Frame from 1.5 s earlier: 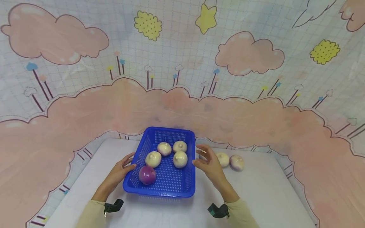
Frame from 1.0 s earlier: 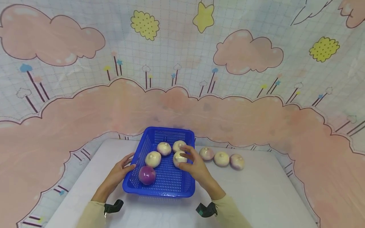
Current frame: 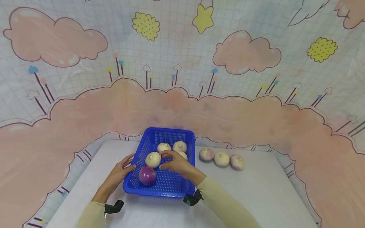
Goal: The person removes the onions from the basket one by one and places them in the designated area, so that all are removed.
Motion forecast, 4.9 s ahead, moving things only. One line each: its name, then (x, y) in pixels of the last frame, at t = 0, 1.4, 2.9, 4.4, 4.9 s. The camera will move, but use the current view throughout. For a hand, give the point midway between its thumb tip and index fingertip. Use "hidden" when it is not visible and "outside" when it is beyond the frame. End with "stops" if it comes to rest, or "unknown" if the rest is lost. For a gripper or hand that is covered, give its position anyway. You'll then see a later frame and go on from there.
purple and white onion: (148, 176) (147, 175) (146, 178) (165, 162) (172, 160)
right hand: (156, 160) (142, 170) (142, 173) (164, 158) (173, 156)

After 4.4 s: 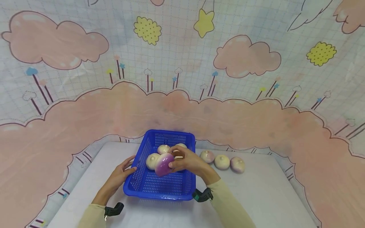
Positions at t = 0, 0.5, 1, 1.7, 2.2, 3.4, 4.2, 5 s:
purple and white onion: (165, 165) (172, 163) (188, 157) (200, 160) (211, 162) (209, 168) (210, 173) (209, 173)
right hand: (164, 160) (173, 159) (189, 156) (200, 160) (210, 163) (207, 166) (207, 173) (206, 168)

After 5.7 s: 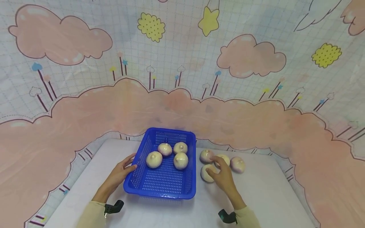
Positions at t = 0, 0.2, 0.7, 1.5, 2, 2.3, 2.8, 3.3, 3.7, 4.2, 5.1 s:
right hand: (205, 164) (202, 162) (190, 154) (161, 149) (154, 147) (153, 150) (151, 153) (150, 154) (149, 157) (148, 157) (149, 150)

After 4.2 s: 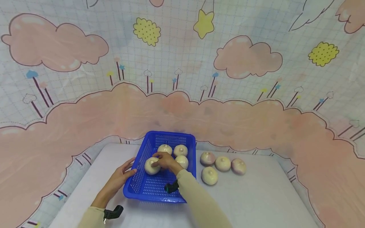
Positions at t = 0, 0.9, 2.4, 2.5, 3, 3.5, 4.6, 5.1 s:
cream white onion: (152, 166) (152, 159) (168, 162) (171, 161) (181, 162) (192, 163) (218, 169) (224, 174)
right hand: (148, 161) (149, 154) (167, 157) (169, 156) (180, 157) (192, 159) (217, 165) (223, 169)

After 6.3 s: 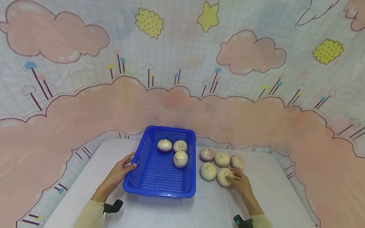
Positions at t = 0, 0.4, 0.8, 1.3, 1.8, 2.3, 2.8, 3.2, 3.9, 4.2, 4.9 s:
right hand: (224, 173) (228, 172) (232, 168) (224, 163) (212, 161) (199, 158) (186, 151) (173, 146) (165, 139) (164, 138) (162, 140)

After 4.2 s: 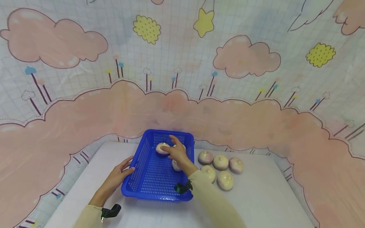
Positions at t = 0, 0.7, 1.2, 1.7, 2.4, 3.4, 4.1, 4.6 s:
white onion with pink tinge: (163, 149) (163, 149) (163, 149) (156, 151) (152, 157) (153, 153) (158, 154) (165, 155)
right hand: (162, 141) (160, 144) (159, 145) (154, 149) (150, 154) (151, 149) (156, 149) (163, 150)

